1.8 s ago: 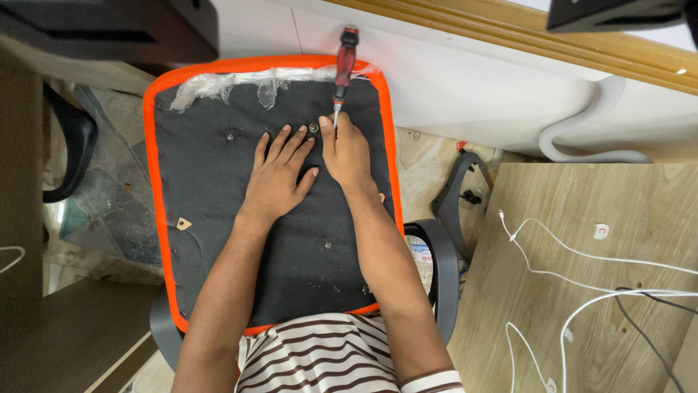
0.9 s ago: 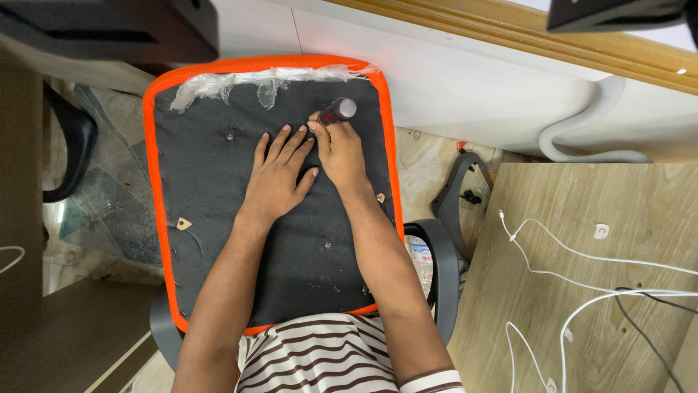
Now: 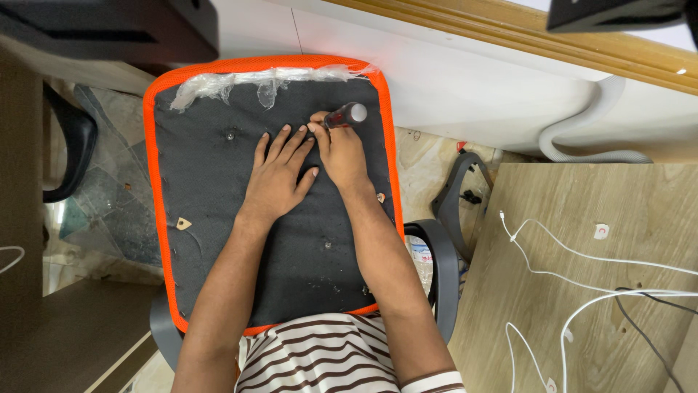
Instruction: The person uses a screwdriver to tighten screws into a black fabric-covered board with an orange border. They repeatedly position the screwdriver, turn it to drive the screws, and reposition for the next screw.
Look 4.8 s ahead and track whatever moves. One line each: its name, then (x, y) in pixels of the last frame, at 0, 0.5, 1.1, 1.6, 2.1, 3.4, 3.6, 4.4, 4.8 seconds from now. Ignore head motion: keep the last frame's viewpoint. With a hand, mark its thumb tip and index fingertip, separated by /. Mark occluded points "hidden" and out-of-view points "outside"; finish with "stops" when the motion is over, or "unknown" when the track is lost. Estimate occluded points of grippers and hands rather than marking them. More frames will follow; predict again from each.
red and black screwdriver: (341, 117) (335, 109) (348, 114) (351, 114) (309, 87) (269, 142) stops
left hand: (316, 171)/(309, 140) (315, 171)/(310, 140) (316, 171)/(310, 139) (315, 171)/(310, 140) (290, 151)/(276, 119) (293, 155)/(288, 139) stops

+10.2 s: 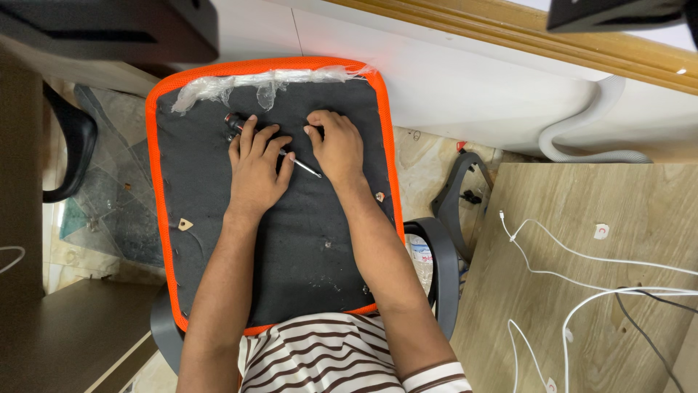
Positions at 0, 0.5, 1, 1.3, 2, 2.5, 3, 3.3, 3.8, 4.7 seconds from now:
red and black screwdriver: (268, 144) (268, 145) (268, 145) (268, 144) (268, 144) (271, 130) (315, 100) (318, 104) (256, 95) (245, 96)
black seat board with orange border: (274, 192) (274, 192) (274, 192) (274, 192) (274, 192) (274, 192) (274, 192) (274, 192) (274, 190) (291, 188)
left hand: (292, 156)/(287, 140) (293, 156)/(287, 141) (292, 156)/(286, 139) (292, 156)/(286, 139) (289, 153)/(287, 138) (274, 146)/(261, 118) (283, 150)/(260, 123) (244, 141)/(230, 127) (238, 134)/(233, 128) (250, 134)/(244, 129)
right hand: (307, 127)/(311, 119) (312, 129)/(315, 110) (310, 128)/(311, 115) (309, 131)/(309, 118) (291, 156)/(295, 149) (288, 172)/(297, 169) (295, 143)/(297, 143) (289, 134)/(287, 130) (247, 127)/(248, 121) (245, 122)/(245, 116)

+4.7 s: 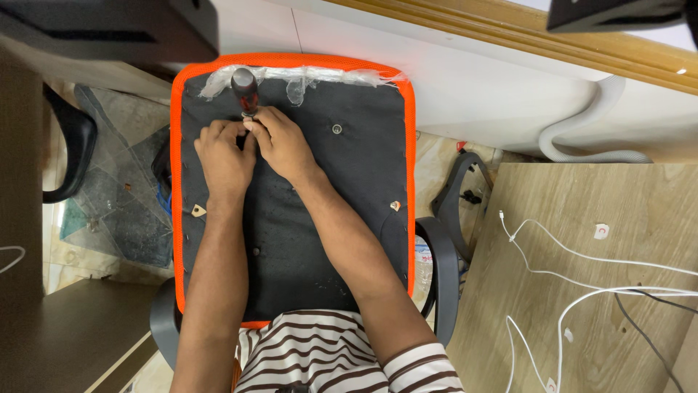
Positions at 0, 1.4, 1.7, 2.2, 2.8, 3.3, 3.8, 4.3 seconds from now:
red and black screwdriver: (248, 96) (240, 101) (255, 101) (245, 107) (234, 128) (240, 125) (251, 116) (245, 120)
right hand: (248, 122)/(247, 116) (241, 122)/(250, 121) (242, 122)/(245, 111) (248, 125)/(247, 97) (235, 138)/(239, 116) (240, 138)/(235, 109) (247, 133)/(244, 102) (235, 132)/(246, 107)

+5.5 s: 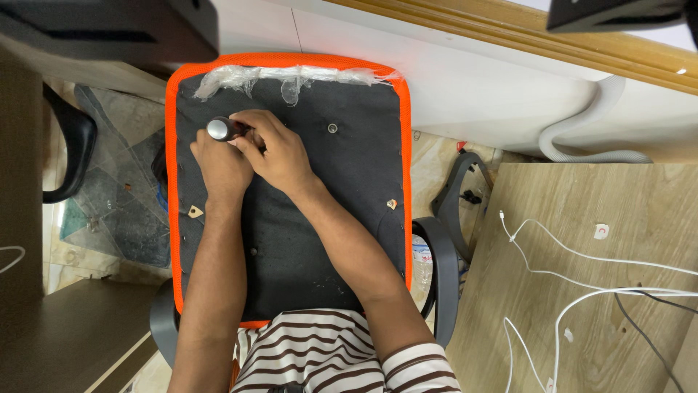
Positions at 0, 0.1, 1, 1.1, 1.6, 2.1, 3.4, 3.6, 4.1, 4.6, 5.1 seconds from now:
red and black screwdriver: (227, 130) (226, 131) (222, 118) (219, 119) (216, 126) (243, 117) (242, 119) (246, 117) (254, 125) (263, 122) (280, 108)
right hand: (233, 139)/(234, 113) (233, 141)/(231, 115) (226, 134)/(223, 105) (228, 135)/(218, 103) (222, 137)/(226, 112) (240, 135)/(235, 106) (237, 134)/(234, 102) (230, 129)/(243, 110) (238, 134)/(235, 107) (248, 131)/(244, 107) (257, 122)/(255, 104)

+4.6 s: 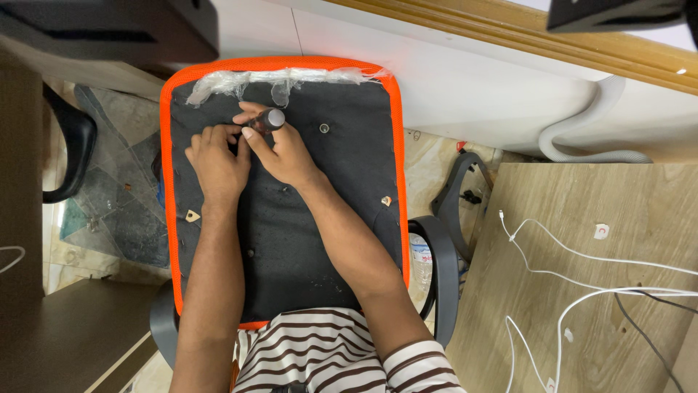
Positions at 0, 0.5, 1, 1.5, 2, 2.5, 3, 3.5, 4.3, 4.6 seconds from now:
red and black screwdriver: (263, 122) (280, 109) (275, 110) (270, 110) (266, 132) (291, 117) (327, 130) (326, 138) (351, 107) (350, 105)
left hand: (243, 139)/(237, 132) (246, 138)/(237, 135) (246, 139)/(240, 135) (246, 139)/(241, 134) (248, 138)/(239, 131) (294, 174)/(267, 139) (321, 205)/(297, 157) (317, 192)/(303, 156) (334, 159)/(319, 121) (331, 159)/(318, 121)
right hand: (247, 131)/(243, 107) (257, 123)/(255, 104) (255, 125)/(252, 109) (255, 126)/(256, 116) (245, 132)/(241, 118) (276, 131)/(275, 117) (302, 135)/(306, 121) (303, 142)/(306, 129) (329, 113)/(336, 94) (328, 115)/(338, 93)

